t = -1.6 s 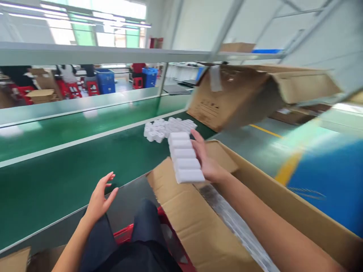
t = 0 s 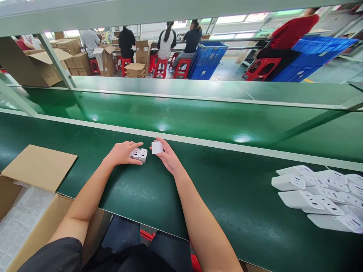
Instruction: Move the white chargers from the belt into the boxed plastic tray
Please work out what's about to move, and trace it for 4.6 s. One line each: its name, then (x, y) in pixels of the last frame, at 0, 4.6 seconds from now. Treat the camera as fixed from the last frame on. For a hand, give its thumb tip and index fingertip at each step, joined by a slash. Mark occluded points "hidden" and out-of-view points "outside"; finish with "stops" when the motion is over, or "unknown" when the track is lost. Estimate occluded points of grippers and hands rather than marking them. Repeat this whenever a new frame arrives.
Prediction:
left hand: (140, 163)/(142, 144) (227, 202)/(232, 187)

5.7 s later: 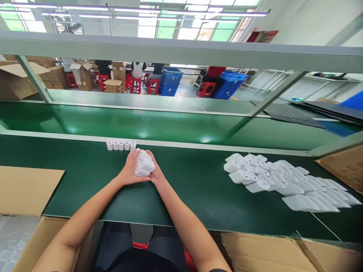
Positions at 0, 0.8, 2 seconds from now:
left hand: (148, 180)/(139, 150) (144, 181)/(152, 158) (148, 178)/(146, 152)
right hand: (146, 160)/(146, 153) (157, 171)/(152, 157) (163, 166)/(159, 155)

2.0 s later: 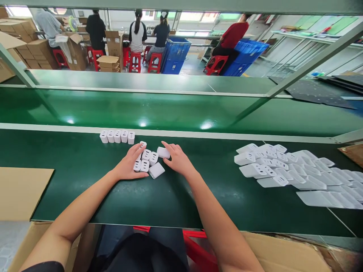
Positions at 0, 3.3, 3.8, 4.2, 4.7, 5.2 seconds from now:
bunch of white chargers: (151, 160) hidden hidden (145, 146) stops
bunch of white chargers: hidden outside outside hidden (149, 188) (120, 165)
right hand: (165, 159)/(161, 146) outside outside unknown

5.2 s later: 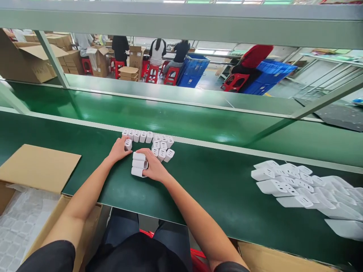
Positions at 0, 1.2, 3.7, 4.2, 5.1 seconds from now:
bunch of white chargers: (137, 161) (124, 146) hidden hidden (137, 141)
bunch of white chargers: hidden hidden outside outside (154, 179)
left hand: (131, 150)/(130, 138) (129, 152)/(123, 142) unknown
right hand: (142, 169)/(137, 153) (158, 150)/(154, 152) unknown

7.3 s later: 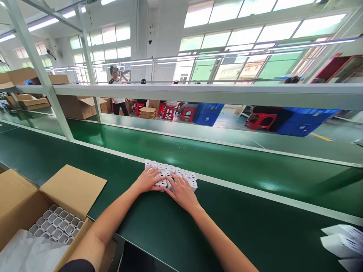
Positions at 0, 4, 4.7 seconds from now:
left hand: (164, 190)/(164, 178) (181, 214)/(176, 191) (167, 212)/(168, 195)

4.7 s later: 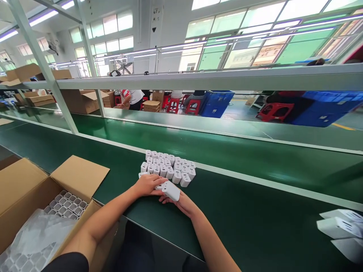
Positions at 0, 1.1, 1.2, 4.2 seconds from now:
bunch of white chargers: (167, 189) (158, 182) (157, 182) hidden
left hand: (165, 195)/(166, 180) (143, 177)/(142, 167) (143, 178)/(142, 168) unknown
right hand: (166, 189)/(158, 180) (175, 193)/(169, 177) (173, 194)/(169, 177) unknown

